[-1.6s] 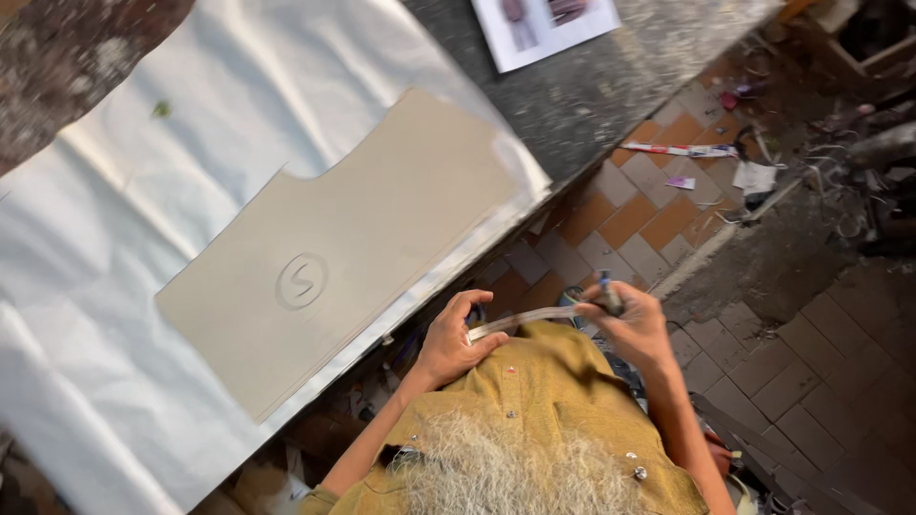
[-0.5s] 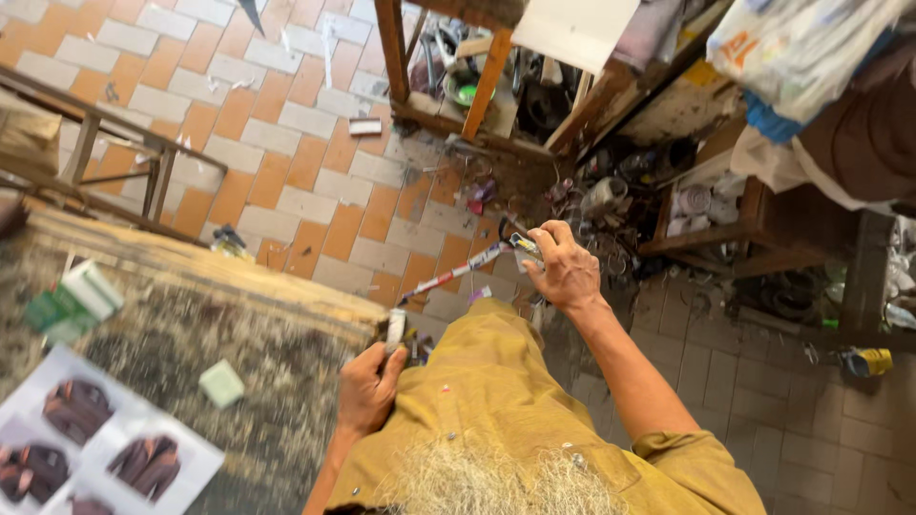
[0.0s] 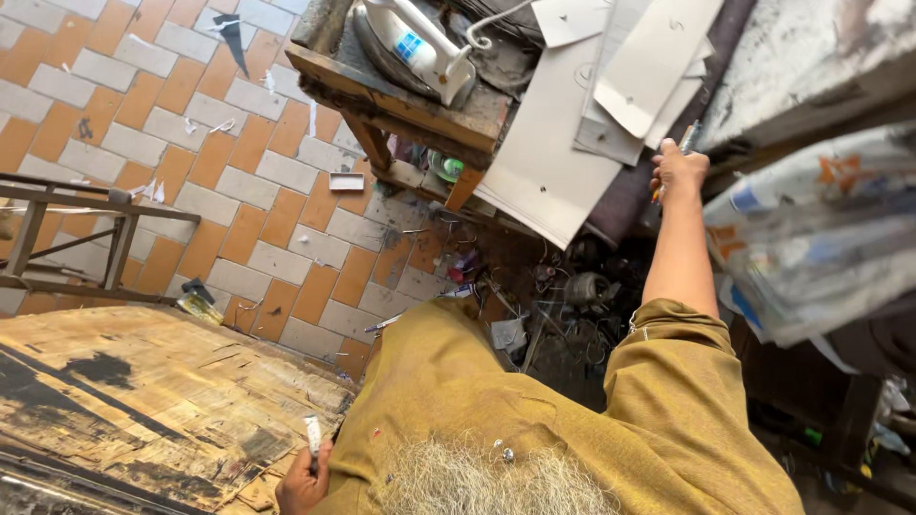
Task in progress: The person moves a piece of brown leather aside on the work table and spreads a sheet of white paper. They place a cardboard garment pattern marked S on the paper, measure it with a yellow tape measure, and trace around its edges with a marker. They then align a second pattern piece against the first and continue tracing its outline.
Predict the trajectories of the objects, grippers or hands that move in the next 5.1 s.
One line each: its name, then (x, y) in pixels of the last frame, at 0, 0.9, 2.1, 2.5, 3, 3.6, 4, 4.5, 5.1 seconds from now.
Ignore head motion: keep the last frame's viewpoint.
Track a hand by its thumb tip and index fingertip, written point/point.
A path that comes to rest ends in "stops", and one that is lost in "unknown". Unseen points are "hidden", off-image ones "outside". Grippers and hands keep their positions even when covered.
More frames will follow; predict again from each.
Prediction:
small cardboard pattern piece marked with a plain S: (658, 60) (870, 92) outside outside outside outside outside outside outside
yellow and white tape measure: (313, 435) (375, 373) outside outside outside outside outside outside outside
marker and yellow pencil bunch: (687, 139) hidden hidden outside outside outside outside outside outside
left hand: (327, 440)/(320, 453) (380, 388)/(373, 396) outside outside outside outside outside outside outside
right hand: (664, 130)/(662, 148) outside outside outside outside outside outside outside outside

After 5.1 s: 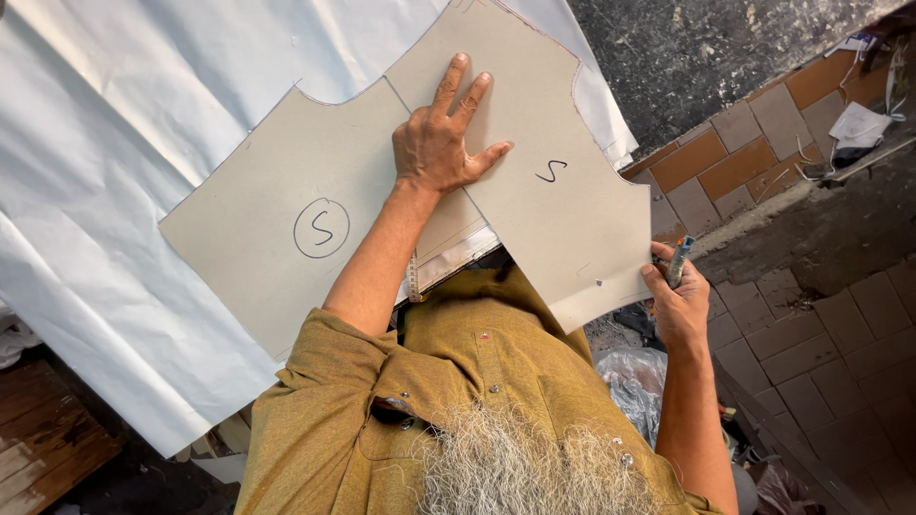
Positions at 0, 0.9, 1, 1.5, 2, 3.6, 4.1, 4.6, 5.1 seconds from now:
small cardboard pattern piece marked with a plain S: (530, 164) (531, 168) (529, 167) (529, 162) (527, 164) (551, 152) (551, 154) (552, 151) (561, 146)
yellow and white tape measure: (414, 275) (415, 277) (414, 277) (418, 275) (416, 276) (448, 244) (433, 135) (489, 107) (489, 107)
marker and yellow pencil bunch: (680, 262) (676, 264) (676, 265) (670, 268) (670, 268) (534, 253) (499, 227) (422, 114) (429, 144)
left hand: (510, 146)/(487, 76) (512, 148)/(488, 78) (513, 149)/(489, 80) (512, 150)/(490, 82) (513, 151)/(489, 83) (456, 105)/(483, 79) (495, 84)/(503, 75) (499, 88)/(501, 65) (502, 86)/(512, 62)
right hand: (643, 265)/(650, 247) (641, 268)/(647, 251) (641, 270)/(647, 254) (637, 273)/(641, 256) (637, 271)/(642, 257) (507, 235)/(514, 236) (479, 215)/(482, 204) (414, 136)/(417, 125) (439, 176)/(445, 167)

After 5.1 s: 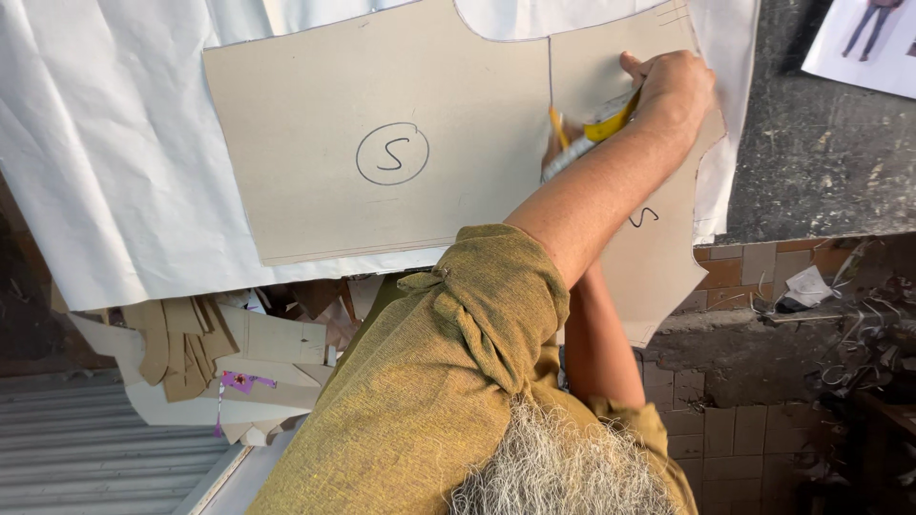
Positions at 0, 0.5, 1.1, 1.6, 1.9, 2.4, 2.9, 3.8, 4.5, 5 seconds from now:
small cardboard pattern piece marked with a plain S: (651, 197) (636, 182) outside outside outside outside outside outside outside outside
yellow and white tape measure: (607, 123) (545, 209) (408, 276) (440, 346) (453, 349) (460, 346) (466, 343) (467, 338) (418, 343) (300, 348)
marker and yellow pencil bunch: (560, 132) (683, 371) (911, 375) outside outside outside outside (886, 18) outside outside
left hand: (634, 111)/(656, 94) (585, 103)/(608, 77) (435, 257)/(425, 255) (467, 334)/(462, 344) (481, 335)/(473, 345) (495, 332)/(483, 338) (493, 331)/(486, 341) (497, 328)/(486, 332) (446, 332)/(442, 341) (288, 292)/(268, 298)
right hand: (551, 169)/(559, 162) (667, 351)/(673, 349) (905, 341)/(912, 350) outside outside outside outside (825, 55)/outside outside outside

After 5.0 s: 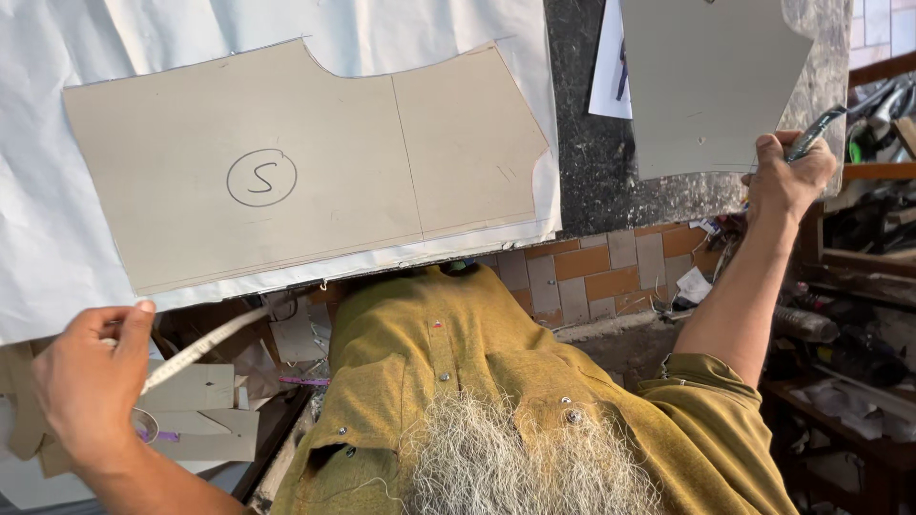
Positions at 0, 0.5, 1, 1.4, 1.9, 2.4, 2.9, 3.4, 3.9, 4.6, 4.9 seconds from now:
small cardboard pattern piece marked with a plain S: (708, 57) (670, 123) (670, 159) (509, 189) (482, 201) (474, 205) stops
yellow and white tape measure: (165, 369) (148, 253) (350, 146) (320, 212) (284, 291) stops
marker and yellow pencil bunch: (809, 137) (717, 236) (719, 329) (573, 339) (562, 336) (550, 340) stops
left hand: (148, 312)/(130, 322) (200, 234)/(178, 222) (362, 147)/(359, 134) (398, 167)/(386, 138) (404, 174)/(424, 140) (404, 173)/(421, 147) stops
right hand: (765, 138)/(769, 141) (683, 227)/(693, 225) (682, 299)/(699, 298) (545, 329)/(557, 320) (535, 331)/(541, 325) (524, 332)/(530, 327) stops

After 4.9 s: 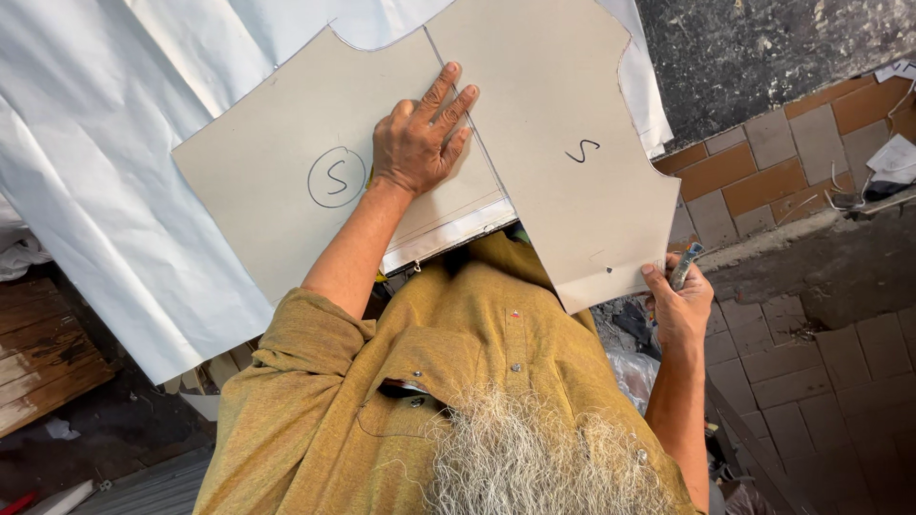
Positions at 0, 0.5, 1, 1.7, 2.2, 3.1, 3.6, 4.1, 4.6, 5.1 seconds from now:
small cardboard pattern piece marked with a plain S: (555, 140) (552, 140) (550, 142) (554, 142) (559, 145) (560, 110) (547, 120) (531, 124) (526, 129) (523, 137)
yellow and white tape measure: (379, 276) (382, 274) (384, 273) (382, 274) (382, 277) (387, 172) (385, 176) (373, 178) (376, 270) (380, 267)
marker and yellow pencil bunch: (684, 266) (677, 271) (671, 270) (672, 270) (683, 271) (561, 169) (581, 47) (564, 62) (561, 66) (556, 67)
right hand: (647, 264)/(654, 257) (641, 270)/(648, 262) (635, 273)/(643, 263) (637, 271)/(647, 263) (654, 271)/(657, 266) (537, 159)/(547, 145) (551, 63)/(575, 16) (523, 86)/(553, 37) stops

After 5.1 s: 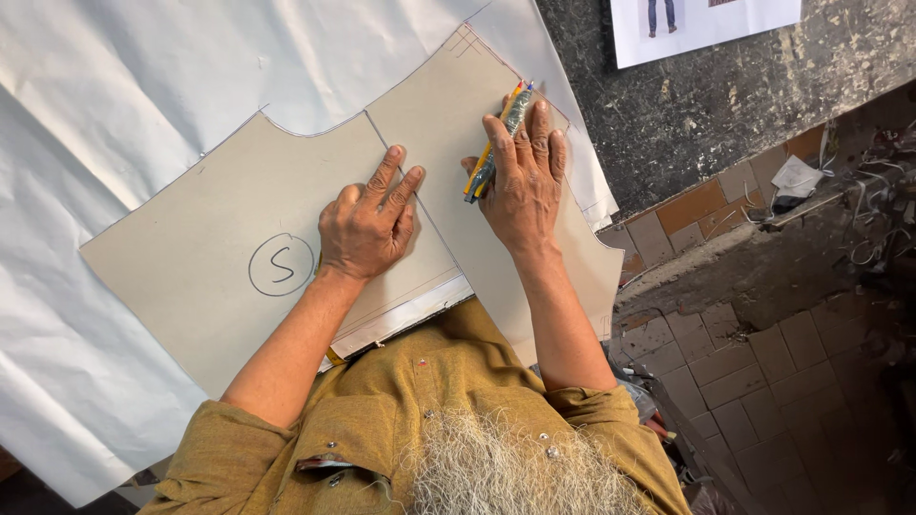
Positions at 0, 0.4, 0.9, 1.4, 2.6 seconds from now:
left hand: (406, 202)/(424, 167) (407, 200)/(422, 167) (405, 201)/(423, 166) (403, 202)/(420, 168) (433, 217)/(418, 169)

